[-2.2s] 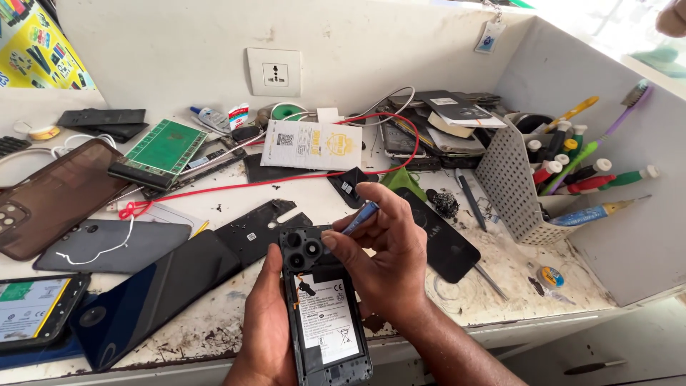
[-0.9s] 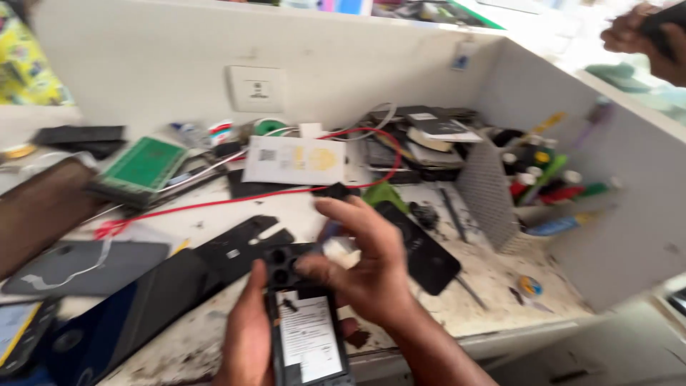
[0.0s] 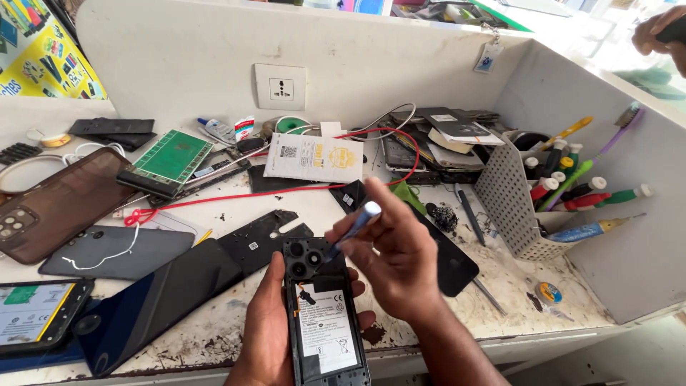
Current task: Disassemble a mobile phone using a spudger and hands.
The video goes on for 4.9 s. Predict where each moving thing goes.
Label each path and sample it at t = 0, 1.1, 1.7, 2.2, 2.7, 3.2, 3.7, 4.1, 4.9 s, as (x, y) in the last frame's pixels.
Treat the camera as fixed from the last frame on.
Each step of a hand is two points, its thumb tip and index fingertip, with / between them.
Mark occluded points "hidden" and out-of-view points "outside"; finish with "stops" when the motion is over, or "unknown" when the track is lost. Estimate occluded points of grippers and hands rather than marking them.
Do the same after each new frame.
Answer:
opened smartphone with white battery: (325, 316) (326, 325) (324, 328) (326, 326) (326, 326) (315, 310) (307, 309) (304, 301) (306, 295)
black phone midframe with camera lenses: (317, 263) (315, 260) (310, 259) (314, 260) (312, 260) (298, 258) (284, 262) (277, 263) (275, 261)
small blue screwdriver: (354, 228) (372, 261) stops
left hand: (270, 255)/(336, 251) (277, 263)/(316, 263) (280, 262)/(315, 265) (280, 262)/(319, 268) (282, 262)/(321, 266) (259, 265)/(315, 253) (243, 274)/(298, 253) (247, 282)/(289, 256) (261, 281)/(285, 249)
right hand: (345, 250)/(362, 189) (320, 312)/(315, 296) (330, 308)/(312, 288) (316, 312)/(313, 295) (321, 304)/(314, 289) outside/(341, 334) outside/(329, 370) outside/(334, 339) (365, 382)/(341, 326)

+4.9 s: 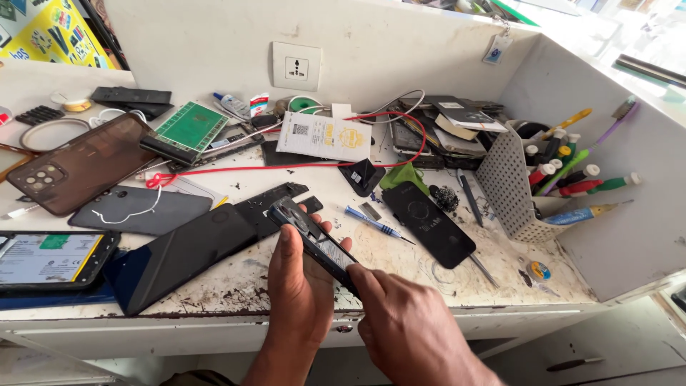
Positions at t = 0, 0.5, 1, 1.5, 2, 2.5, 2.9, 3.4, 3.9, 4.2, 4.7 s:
opened smartphone with white battery: (320, 248) (317, 260) (321, 262) (321, 261) (314, 234) (314, 236) (314, 232) (315, 234) (328, 237) (366, 191) (359, 221)
black phone midframe with camera lenses: (293, 218) (292, 220) (297, 223) (298, 223) (300, 191) (301, 189) (301, 184) (301, 187) (316, 197) hidden hidden
small blue screwdriver: (377, 225) (377, 225) (377, 225) (377, 225) (377, 225) (358, 215) (425, 185) (370, 235) (388, 211) stops
left hand: (282, 232)/(300, 210) (254, 237)/(309, 213) (259, 234)/(321, 217) (262, 233)/(322, 220) (271, 223)/(333, 215) (272, 223)/(330, 214) (271, 223)/(329, 210) (273, 224)/(328, 207) (284, 226)/(337, 220) (376, 244)/(330, 158) (361, 247)/(353, 175)
right hand: (372, 323)/(352, 275) (354, 335)/(338, 296) (354, 327)/(344, 300) (352, 336)/(343, 307) (368, 290)/(354, 266) (372, 222)/(359, 196) (419, 189)/(423, 177) (380, 240)/(360, 222) (359, 277)/(355, 255) (408, 199)/(406, 186) (420, 242)/(391, 228)

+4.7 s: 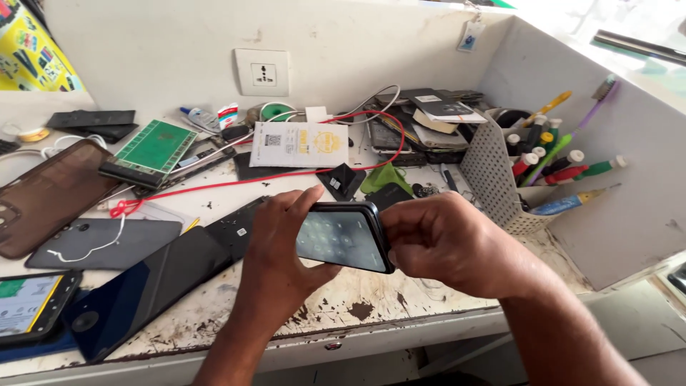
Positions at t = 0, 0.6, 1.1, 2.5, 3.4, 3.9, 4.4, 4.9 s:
opened smartphone with white battery: (330, 237) (337, 247) (335, 243) (303, 237) (304, 290) (303, 288) (305, 287) (317, 294)
left hand: (336, 262)/(318, 188) (338, 276)/(331, 198) (333, 267)/(323, 195) (326, 240)/(245, 174) (248, 236)/(302, 213) (246, 236)/(315, 223) (254, 237)/(331, 240) (272, 247)/(330, 248)
right hand: (396, 255)/(366, 241) (403, 275)/(381, 255) (390, 277)/(382, 262) (333, 287)/(337, 254) (336, 372)/(321, 339) (328, 378)/(321, 339) (332, 385)/(315, 332) (325, 265)/(336, 229)

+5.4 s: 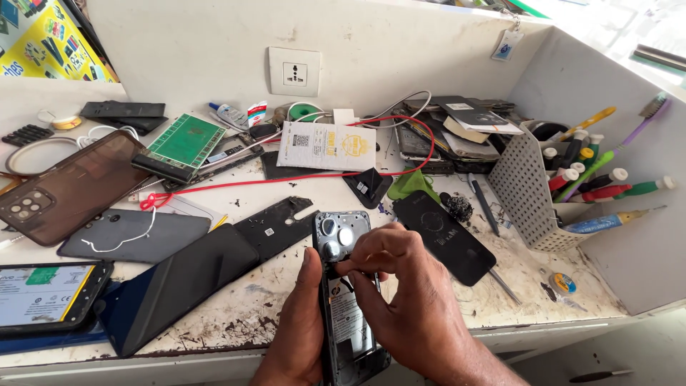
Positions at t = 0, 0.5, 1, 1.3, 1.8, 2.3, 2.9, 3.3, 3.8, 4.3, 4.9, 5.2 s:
black phone midframe with camera lenses: (342, 238) (344, 237) (342, 236) (341, 236) (339, 233) (341, 233) (340, 234) (341, 237) (347, 252) (416, 205) (376, 224) (386, 233)
left hand: (303, 251)/(364, 257) (307, 252)/(364, 256) (310, 251)/(357, 256) (308, 250)/(362, 258) (310, 249)/(361, 260) (310, 251)/(359, 260) (310, 251)/(360, 259) (302, 249)/(365, 256) (298, 244)/(368, 252) (284, 251)/(343, 218) (288, 253)/(346, 219) (293, 248)/(345, 220)
right hand: (353, 275)/(375, 246) (353, 276)/(372, 248) (357, 269)/(366, 232) (353, 269)/(372, 230) (352, 263)/(370, 229) (355, 261)/(368, 230) (353, 259)/(365, 231) (377, 250)/(395, 205) (367, 264)/(366, 184) (439, 193)/(474, 128) (400, 203)/(400, 168) (364, 274)/(361, 256)

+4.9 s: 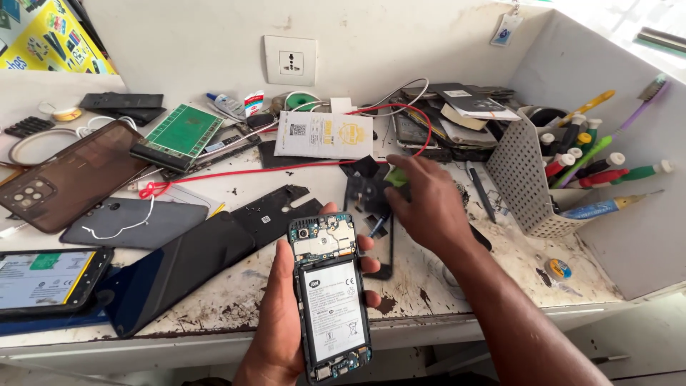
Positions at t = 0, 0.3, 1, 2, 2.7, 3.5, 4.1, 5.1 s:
opened smartphone with white battery: (331, 298) (331, 295) (333, 296) (334, 293) (337, 304) (332, 308) (341, 226) (327, 254)
black phone midframe with camera lenses: (370, 214) (383, 228) stops
left hand: (275, 240)/(334, 208) (281, 236)/(334, 208) (288, 237)/(339, 213) (281, 237)/(350, 225) (284, 246)/(357, 232) (279, 251)/(348, 235) (287, 174)/(366, 165) (270, 232)/(349, 223)
right hand: (391, 192)/(391, 157) (351, 261)/(348, 243) (348, 264)/(344, 249) (428, 280)/(432, 275) (435, 293)/(438, 293) (427, 295)/(432, 294) (374, 263)/(368, 245) (509, 275)/(515, 273)

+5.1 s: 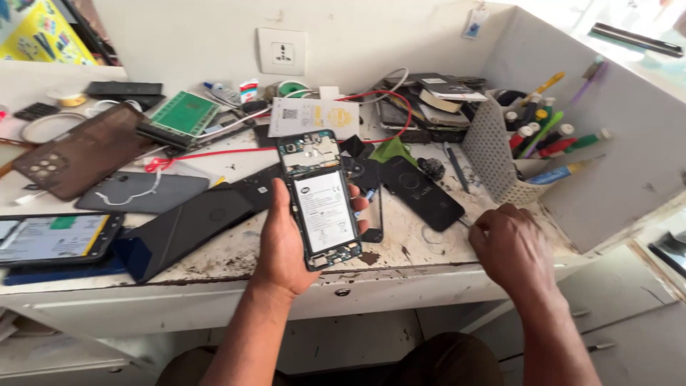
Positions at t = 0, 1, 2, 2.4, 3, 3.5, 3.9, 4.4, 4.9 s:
opened smartphone with white battery: (319, 200) (328, 203) (331, 203) stops
thin metal spudger: (466, 223) (434, 214) (394, 278) (389, 279) (383, 289) (430, 245) (421, 244) (404, 268) (395, 279)
left hand: (272, 180)/(338, 176) (285, 180)/(345, 175) (287, 179)/(345, 176) (290, 179)/(346, 179) stops
right hand: (476, 228)/(481, 228) (447, 213)/(454, 208) (367, 262)/(377, 266) (363, 263)/(371, 267) (357, 274)/(368, 269) (419, 235)/(425, 227) (408, 239)/(416, 230) (385, 255)/(401, 254) (374, 263)/(387, 259)

